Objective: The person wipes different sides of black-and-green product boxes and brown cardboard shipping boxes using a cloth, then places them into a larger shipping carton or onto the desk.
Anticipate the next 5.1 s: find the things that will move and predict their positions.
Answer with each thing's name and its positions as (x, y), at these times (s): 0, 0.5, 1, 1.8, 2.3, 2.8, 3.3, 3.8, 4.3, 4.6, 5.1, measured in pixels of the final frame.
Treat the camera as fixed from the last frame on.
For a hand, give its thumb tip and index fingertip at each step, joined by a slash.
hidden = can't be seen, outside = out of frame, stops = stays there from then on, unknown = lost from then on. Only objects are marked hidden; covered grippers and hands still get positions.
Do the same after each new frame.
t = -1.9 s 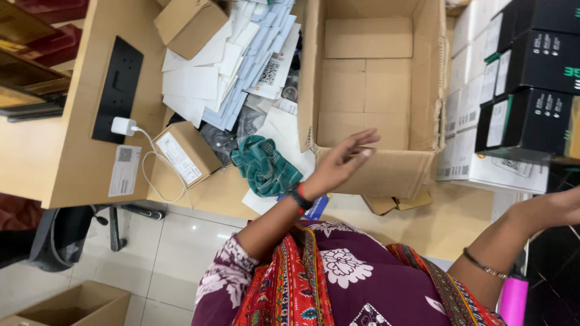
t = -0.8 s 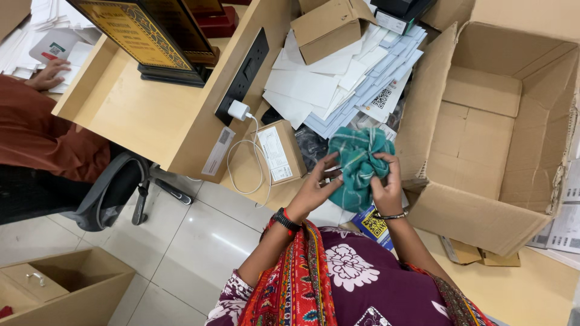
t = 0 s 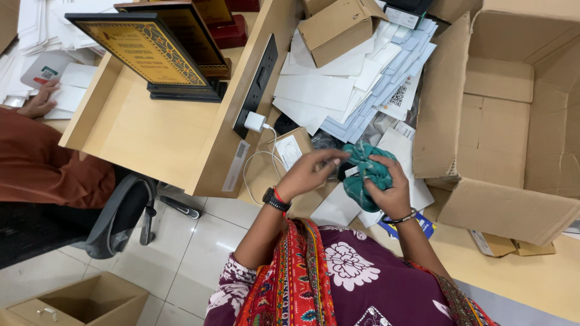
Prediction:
teal checked cloth: (367, 174) (374, 182) (380, 182) (407, 194) (385, 197) (370, 197) (379, 204) (377, 166) (374, 152) (377, 155) (413, 132)
small brown box with loose flap: (337, 30) (336, 23) (339, 28) (381, 178) (361, 191) (341, 192) (345, 187) (352, 173) (343, 166) (348, 153) (381, 169)
left hand: (338, 163)/(347, 153) (343, 51)/(329, 30) (335, 55)/(319, 6) (380, 210)/(363, 149) (373, 220)/(369, 175) (362, 216)/(339, 175) (360, 207)/(336, 174) (363, 193)/(317, 167) (349, 189)/(301, 170) (358, 182)/(311, 161) (358, 195)/(334, 156)
right hand: (368, 180)/(373, 160) (377, 186)/(381, 168) (384, 187)/(383, 173) (395, 174)/(394, 156) (374, 188)/(378, 167) (365, 189)/(360, 177) (372, 194)/(367, 183) (376, 170)/(377, 141) (376, 159)/(376, 136) (376, 171)/(368, 152) (443, 129)/(412, 118)

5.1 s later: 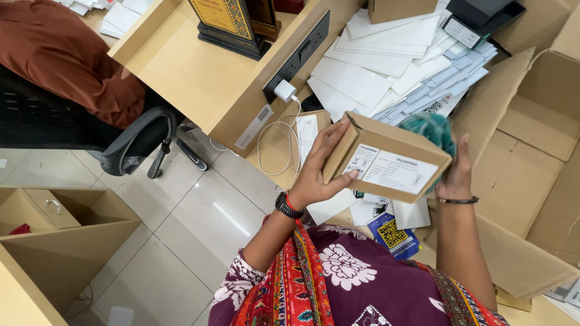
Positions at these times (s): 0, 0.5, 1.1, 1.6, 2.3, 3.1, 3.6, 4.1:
teal checked cloth: (430, 136) (391, 177) (364, 177) (388, 197) (410, 151) (392, 168) (381, 170) (384, 134)
small brown box with loose flap: (385, 160) (345, 145) (332, 142) (361, 154) (369, 159) (358, 207) (343, 194) (348, 175)
left hand: (354, 172)/(343, 123) (337, 138)/(338, 130) (324, 138)/(322, 125) (341, 141)/(344, 129) (363, 159)/(364, 135) (365, 197)/(357, 152) (337, 164)/(339, 143) (332, 140)/(338, 120)
right hand: (461, 140)/(434, 123) (373, 193)/(377, 170) (370, 187)/(363, 171) (402, 173)/(398, 152) (414, 138)/(420, 120) (394, 188)/(389, 156) (373, 189)/(378, 172) (379, 146)/(385, 120)

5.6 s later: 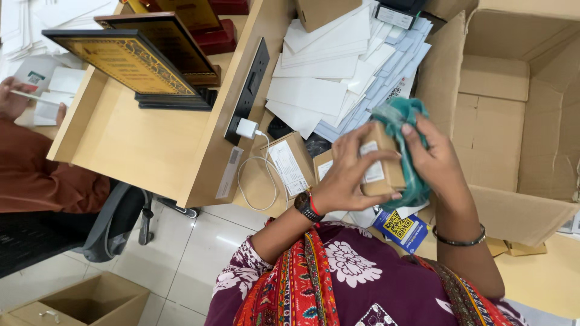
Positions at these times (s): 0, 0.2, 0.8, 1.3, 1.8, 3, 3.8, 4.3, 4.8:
teal checked cloth: (407, 145) (411, 139) (409, 227) (473, 259) (516, 246) (516, 246) (472, 229) (455, 218) (454, 87)
small brown box with loose flap: (373, 161) (382, 163) (501, 190) outside outside outside outside stops
small brown box with white label: (292, 165) (292, 165) (292, 165) (292, 165) (292, 165) (292, 165) (315, 154) (330, 152) (383, 152)
left hand: (396, 199)/(394, 154) (403, 201)/(405, 160) (443, 203)/(415, 160) (522, 195)/(480, 159) outside (530, 252)/(556, 248) (348, 162)/(316, 148) (352, 169)/(308, 143) (391, 174)/(374, 123)
right hand: (404, 125)/(396, 118) (416, 124)/(404, 117) (442, 174)/(420, 163) (464, 245)/(462, 231) outside outside (447, 239)/(461, 221) (440, 225)/(458, 208) (431, 109)/(424, 99)

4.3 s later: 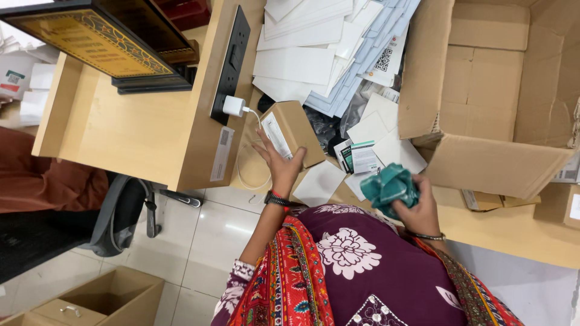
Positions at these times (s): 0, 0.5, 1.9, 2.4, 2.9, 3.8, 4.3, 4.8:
teal checked cloth: (390, 188) (361, 57) (384, 77) (389, 81) (369, 102) (379, 99) (342, 130) (351, 146)
small brown box with white label: (290, 134) (330, 130) (333, 111) (335, 141) (326, 108) (338, 128) (295, 74) (325, 71)
left hand: (305, 149)/(258, 127) (327, 150)/(304, 101) (326, 110)/(302, 65) (329, 116)/(311, 69) (327, 105)/(287, 57) (326, 117)/(317, 70) (290, 78)/(267, 54) (332, 94)/(280, 65)
right hand: (392, 197)/(408, 179) (359, 81)/(358, 72) (374, 93)/(363, 85) (390, 97)/(374, 87) (366, 115)/(360, 104) (375, 112)/(367, 102) (330, 138)/(332, 127) (351, 139)/(345, 136)

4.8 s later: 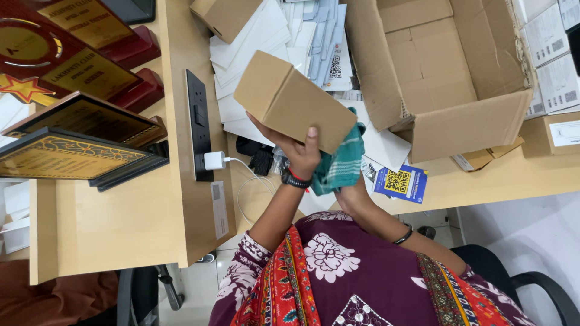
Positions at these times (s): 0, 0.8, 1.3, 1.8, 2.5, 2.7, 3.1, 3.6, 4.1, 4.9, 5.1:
teal checked cloth: (341, 161) (329, 172) (329, 172) (329, 172) (329, 172) (329, 167) (324, 164) (365, 167) (353, 119) (356, 148) (399, 105)
small brown box with white label: (295, 103) (418, 162) outside (571, 144) (572, 153) stops
small brown box with white label: (227, 14) (227, 14) (227, 14) (227, 14) (227, 14) (227, 14) (227, 14) outside (251, 39) (321, 114) (361, 126)
left hand: (310, 128)/(253, 116) (390, 139)/(412, 145) (527, 157)/(520, 165) (551, 158)/(514, 146) (317, 136)/(320, 123) (269, 151)/(272, 139) (238, 76)/(238, 70) (237, 4)/outside (264, 47)/(230, 55) (333, 126)/(300, 123) (369, 140)/(334, 125)
right hand: (339, 157)/(332, 154) (506, 184)/(467, 149) outside outside (404, 198)/(396, 189) (354, 203)/(333, 175) (343, 177)/(334, 164) (384, 159)/(371, 153) (371, 121)/(368, 108) (356, 142)/(358, 130) (398, 102)/(386, 101)

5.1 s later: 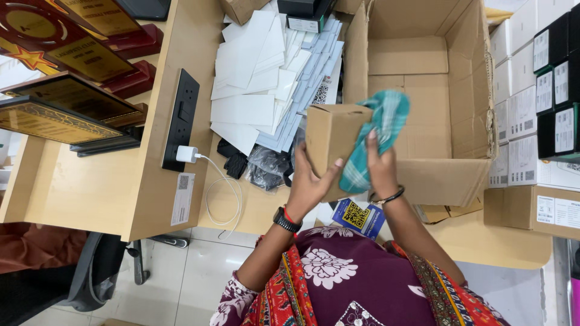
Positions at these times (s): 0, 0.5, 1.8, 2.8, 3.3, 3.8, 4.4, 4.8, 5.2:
teal checked cloth: (376, 136) (348, 176) (358, 165) (361, 168) (350, 172) (355, 181) (372, 166) (336, 216) (344, 197)
small brown box with white label: (335, 149) (303, 142) (316, 158) (325, 158) (313, 161) (304, 155) (327, 172) (296, 145) (415, 207)
left hand: (337, 163)/(310, 144) (298, 151)/(284, 142) (308, 163)/(307, 135) (321, 165)/(287, 132) (304, 159)/(277, 122) (288, 152)/(288, 133) (303, 159)/(310, 146) (272, 143)/(276, 130) (416, 198)/(415, 155)
right hand: (371, 133)/(363, 130) (347, 172)/(341, 165) (355, 167)/(348, 154) (357, 160)/(348, 153) (343, 175)/(337, 169) (356, 170)/(346, 159) (370, 158)/(355, 152) (324, 213)/(326, 196) (480, 219)/(475, 181)

